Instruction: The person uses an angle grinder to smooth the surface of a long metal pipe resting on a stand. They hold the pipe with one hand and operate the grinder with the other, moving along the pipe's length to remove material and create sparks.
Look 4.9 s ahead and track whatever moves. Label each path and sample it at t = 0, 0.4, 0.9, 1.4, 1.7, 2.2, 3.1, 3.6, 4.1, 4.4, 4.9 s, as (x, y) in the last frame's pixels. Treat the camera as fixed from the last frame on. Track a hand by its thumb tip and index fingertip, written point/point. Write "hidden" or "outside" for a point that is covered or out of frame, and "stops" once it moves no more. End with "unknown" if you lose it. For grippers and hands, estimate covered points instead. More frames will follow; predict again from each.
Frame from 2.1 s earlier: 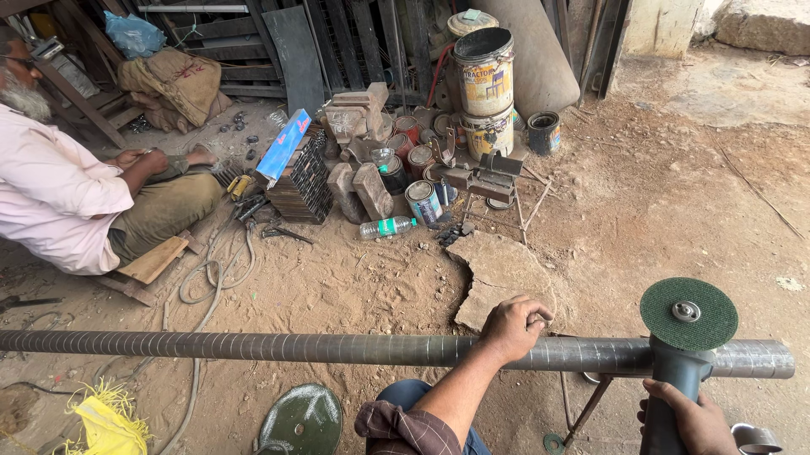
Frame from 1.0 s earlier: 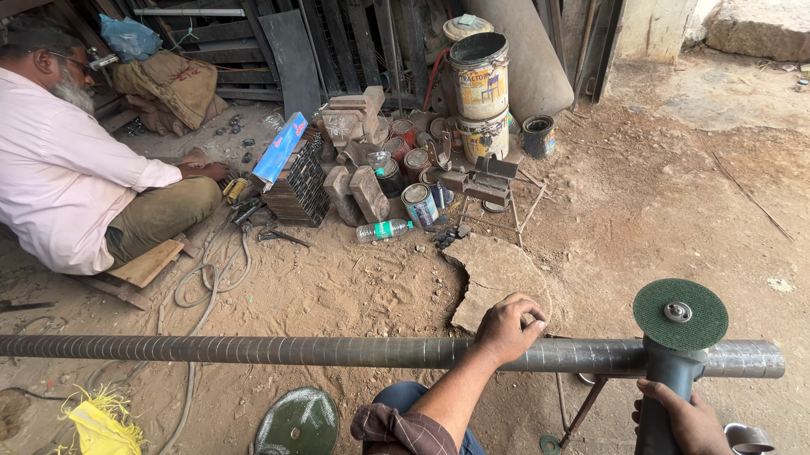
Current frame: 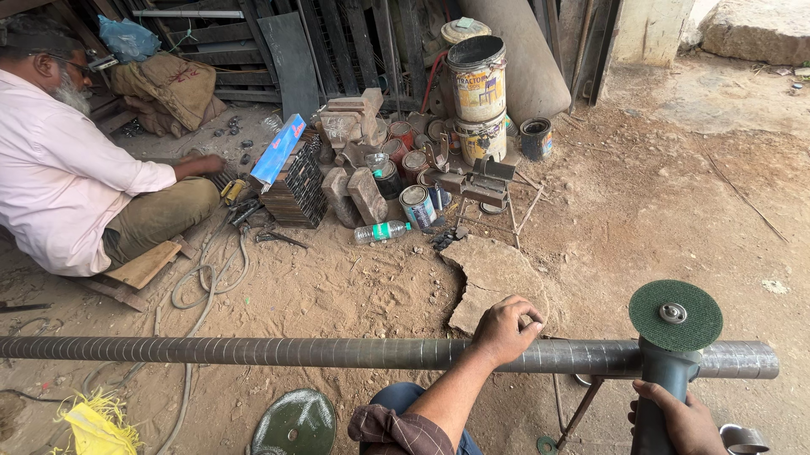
angle grinder with green disc: (666, 367) (667, 365) (658, 370) (691, 371) (720, 366) (718, 380) (699, 378) (698, 372) (692, 374) (699, 374) (701, 372)
long metal pipe with white marks: (387, 353) (388, 352) (405, 345) (446, 349) stops
left hand: (538, 327)/(536, 323) (539, 325)/(537, 323) (549, 330)/(537, 320) outside/(651, 439) outside/(669, 432) outside/(698, 454) outside/(676, 438) outside/(673, 440) outside/(671, 440) outside/(678, 443) outside/(678, 442)
right hand: (640, 383)/(649, 394) (641, 382)/(651, 391) (640, 381)/(643, 385) (661, 380)/(676, 379) (710, 389)/(710, 377) (759, 379)/(695, 371) (742, 374)/(678, 371) (738, 371)/(677, 366) (736, 373)/(673, 369) (749, 379)/(683, 372) (741, 375)/(678, 367)

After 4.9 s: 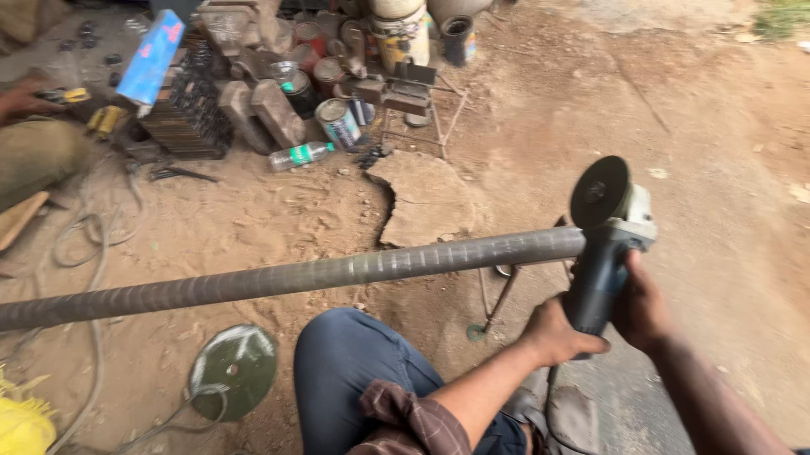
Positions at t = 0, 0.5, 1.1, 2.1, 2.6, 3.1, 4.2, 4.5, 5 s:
angle grinder with green disc: (605, 253) (602, 251) (604, 257) (710, 275) (708, 277) (709, 283) (714, 289) (713, 276) (715, 282)
long metal pipe with white marks: (316, 274) (316, 274) (316, 274) (449, 239) (446, 236) (441, 236) (433, 240) (435, 240) (443, 236)
left hand: (604, 349)/(584, 314) (602, 348)/(579, 312) (602, 351)/(581, 314) (465, 270)/(460, 219) (467, 268)/(462, 223) (464, 266)/(458, 233) (461, 263)/(454, 228) (465, 265)/(456, 227) (470, 266)/(465, 232)
right hand: (637, 250)/(586, 252) (636, 251)/(583, 256) (628, 252)/(587, 258) (683, 278)/(693, 274) (682, 281)/(690, 277) (682, 284)/(692, 278) (690, 290)/(709, 288) (688, 278)/(703, 271) (688, 284)/(707, 281)

